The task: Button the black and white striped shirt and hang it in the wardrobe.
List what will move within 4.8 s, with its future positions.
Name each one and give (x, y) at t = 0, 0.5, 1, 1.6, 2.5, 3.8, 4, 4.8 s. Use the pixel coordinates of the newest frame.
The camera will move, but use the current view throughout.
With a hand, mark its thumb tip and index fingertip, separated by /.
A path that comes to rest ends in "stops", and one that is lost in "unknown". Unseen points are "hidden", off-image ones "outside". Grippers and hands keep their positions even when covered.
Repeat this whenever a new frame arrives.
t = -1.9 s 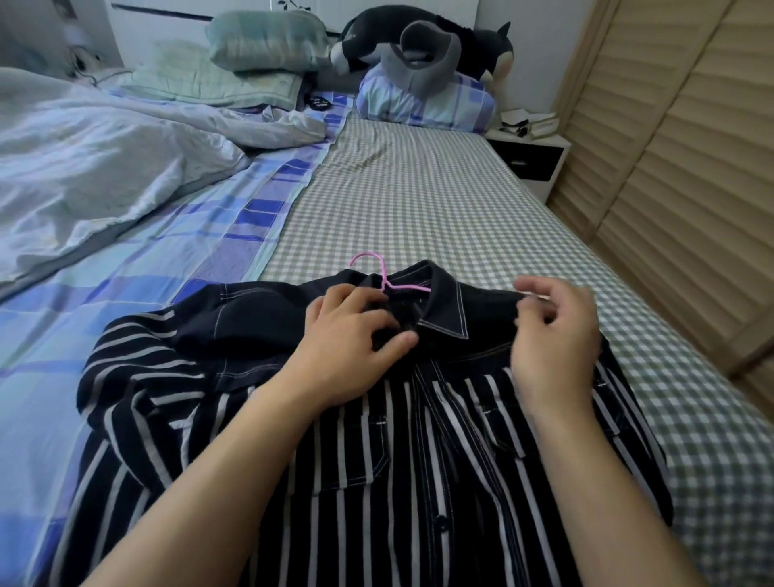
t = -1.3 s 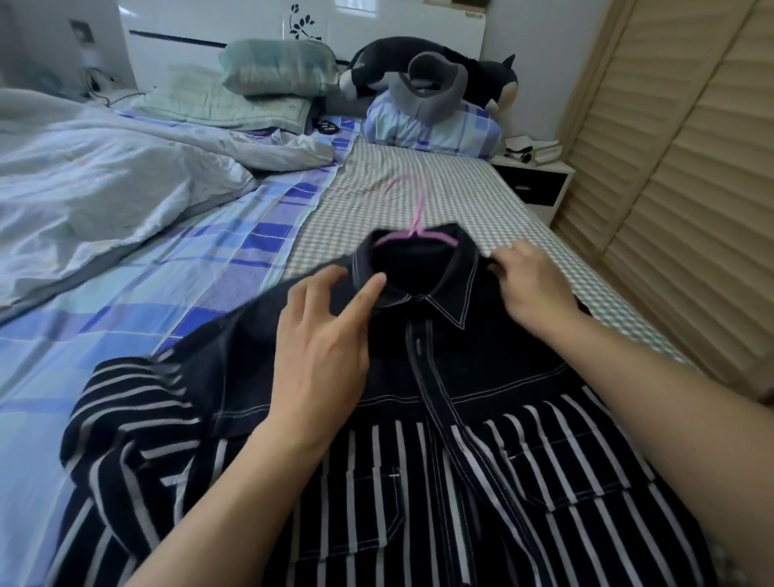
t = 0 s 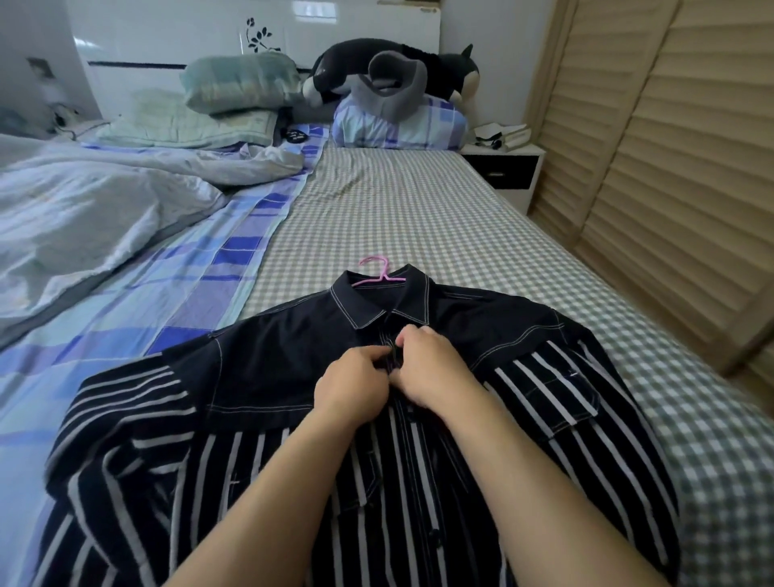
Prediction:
left hand: (381, 376)/(400, 355) (383, 352)/(386, 357) (384, 355)/(387, 358) (383, 353)/(385, 356) (386, 351)/(387, 350) (376, 348)/(380, 348) (373, 347)/(383, 344) (370, 339)/(375, 353)
right hand: (392, 369)/(399, 343) (406, 343)/(400, 357) (403, 353)/(394, 338) (403, 358)/(382, 356) (410, 361)/(386, 346) (387, 353)/(383, 344) (385, 352)/(375, 337) (395, 357)/(381, 343)

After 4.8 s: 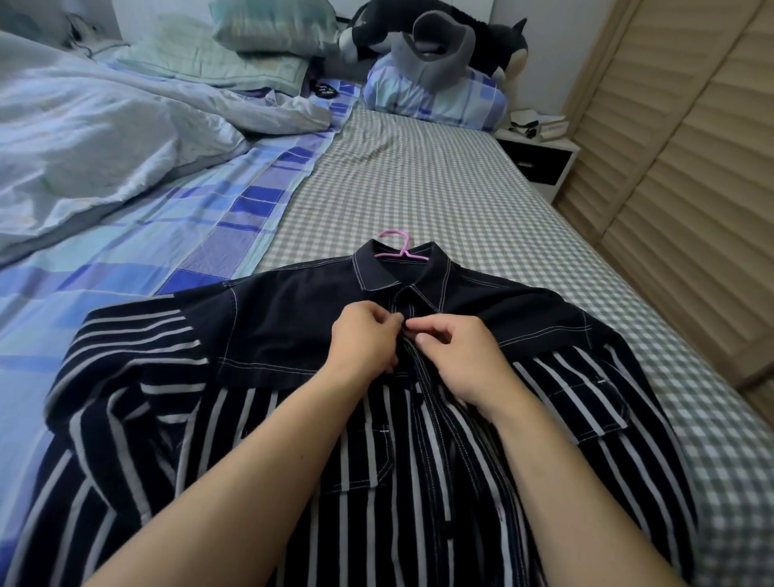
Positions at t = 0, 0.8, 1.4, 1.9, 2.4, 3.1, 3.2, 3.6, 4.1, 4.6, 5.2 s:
black and white striped shirt on a pink hanger: (393, 442) (387, 488) (397, 472) (396, 480) (396, 479) (394, 480) (393, 480) (395, 480) (393, 483) (393, 483) (380, 456)
left hand: (393, 314)/(396, 329) (441, 523)/(451, 444) (439, 422)/(437, 398) (432, 407)/(431, 407) (419, 414)/(425, 411) (419, 410)/(425, 408) (416, 402)/(426, 407) (421, 392)/(415, 392) (419, 411)/(407, 402) (416, 417)/(429, 421) (380, 361)/(384, 353)
right hand: (418, 336)/(405, 319) (483, 411)/(463, 403) (471, 414)/(482, 428) (460, 408)/(478, 411) (442, 408)/(429, 405) (435, 420)/(431, 408) (436, 422)/(431, 409) (449, 422)/(430, 411) (436, 412)/(431, 403) (433, 419)/(439, 426) (478, 286)/(483, 290)

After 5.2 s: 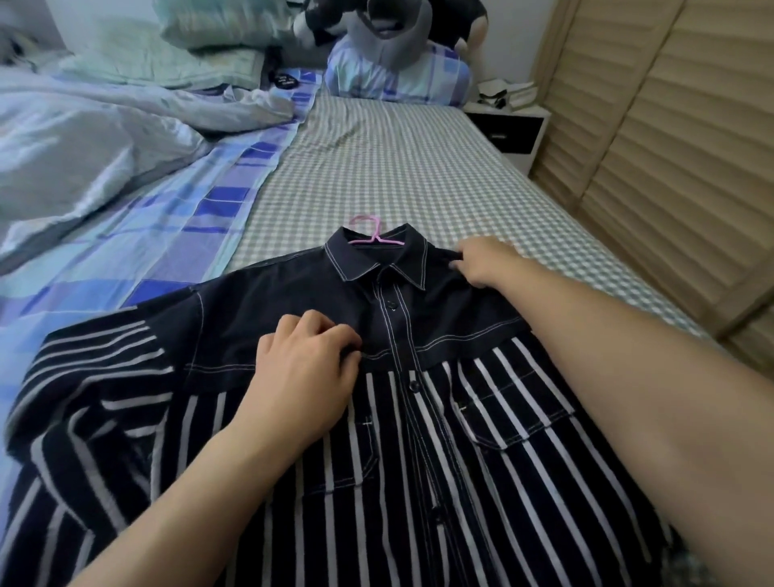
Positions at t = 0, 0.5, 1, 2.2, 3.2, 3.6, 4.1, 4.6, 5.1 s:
black and white striped shirt on a pink hanger: (375, 442) (383, 371) (390, 409) (371, 470) (381, 465) (399, 438) (411, 436) (416, 419) (413, 426)
left hand: (357, 348)/(361, 340) (390, 362)/(377, 309) (420, 419)/(388, 390) outside (415, 560)/(411, 453) (413, 556)/(414, 450) (455, 391)/(455, 360) (435, 382)/(431, 388) (435, 391)/(442, 392)
right hand: (454, 262)/(460, 266) (459, 211)/(466, 200) (437, 421)/(454, 407) outside/(568, 582) (443, 424)/(451, 386) (474, 396)/(456, 380) (482, 397)/(458, 368) (473, 406)/(448, 388) (459, 388)/(451, 387)

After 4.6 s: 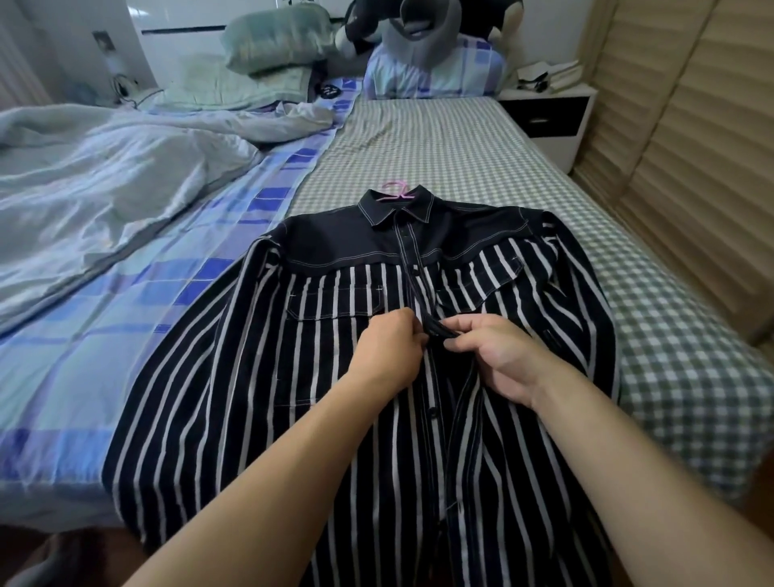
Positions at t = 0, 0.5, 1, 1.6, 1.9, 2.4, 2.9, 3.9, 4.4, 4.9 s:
left hand: (419, 330)/(416, 335) (418, 336)/(423, 337) (412, 338)/(416, 335) (411, 326)/(421, 338) (402, 330)/(401, 329) (417, 336)/(404, 313) (420, 340)/(407, 327) (413, 338)/(402, 319) (400, 336)/(383, 320) (403, 338)/(385, 323)
right hand: (446, 347)/(427, 332) (435, 333)/(425, 329) (428, 329)/(420, 323) (439, 349)/(418, 332) (425, 344)/(405, 326) (434, 337)/(417, 329) (428, 342)/(421, 330) (424, 342)/(414, 325) (421, 337)/(410, 324) (416, 328)/(416, 331)

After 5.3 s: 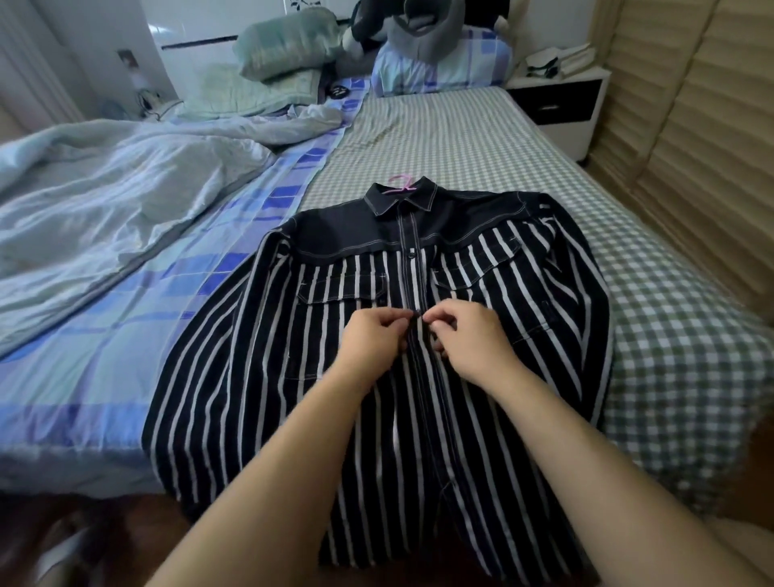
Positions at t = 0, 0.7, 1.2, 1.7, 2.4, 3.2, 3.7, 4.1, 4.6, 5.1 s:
black and white striped shirt on a pink hanger: (402, 345) (400, 343) (383, 338) (379, 334) (381, 334) (380, 338) (379, 339) (380, 337) (385, 355) (391, 339)
left hand: (401, 317)/(413, 312) (389, 382)/(419, 373) (430, 383)/(428, 377) (423, 379)/(427, 378) (423, 387)/(427, 383) (429, 367)/(421, 383) (414, 376)/(394, 369) (416, 380)/(417, 380) (339, 344)/(337, 321) (254, 259)/(257, 259)
right hand: (436, 320)/(422, 318) (410, 391)/(435, 374) (444, 395)/(434, 392) (438, 368)/(434, 381) (433, 382)/(429, 385) (442, 415)/(415, 383) (430, 383)/(424, 374) (430, 384)/(437, 391) (520, 295)/(527, 271) (560, 216)/(553, 196)

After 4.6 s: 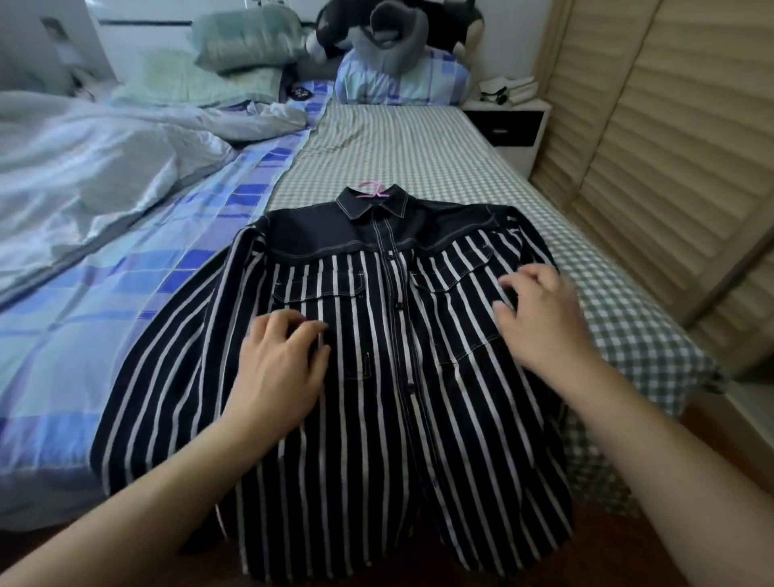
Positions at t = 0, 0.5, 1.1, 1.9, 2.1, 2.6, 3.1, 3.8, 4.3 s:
black and white striped shirt on a pink hanger: (369, 357) (373, 342) (378, 342) (381, 351) (383, 350) (381, 355) stops
left hand: (324, 346)/(320, 323) (229, 257)/(232, 258) (383, 433)/(380, 418) (416, 439)/(422, 429) (416, 431)/(421, 435) (443, 445)/(450, 446) (443, 445)/(448, 445) (441, 443)/(439, 439) (422, 426)/(427, 428)
right hand: (498, 300)/(502, 279) (528, 231)/(521, 212) (448, 379)/(470, 382) (462, 419)/(467, 419) (461, 420)/(467, 420) (463, 450)/(460, 464) (451, 443)/(449, 444) (441, 451)/(443, 434) (448, 475)/(424, 434)

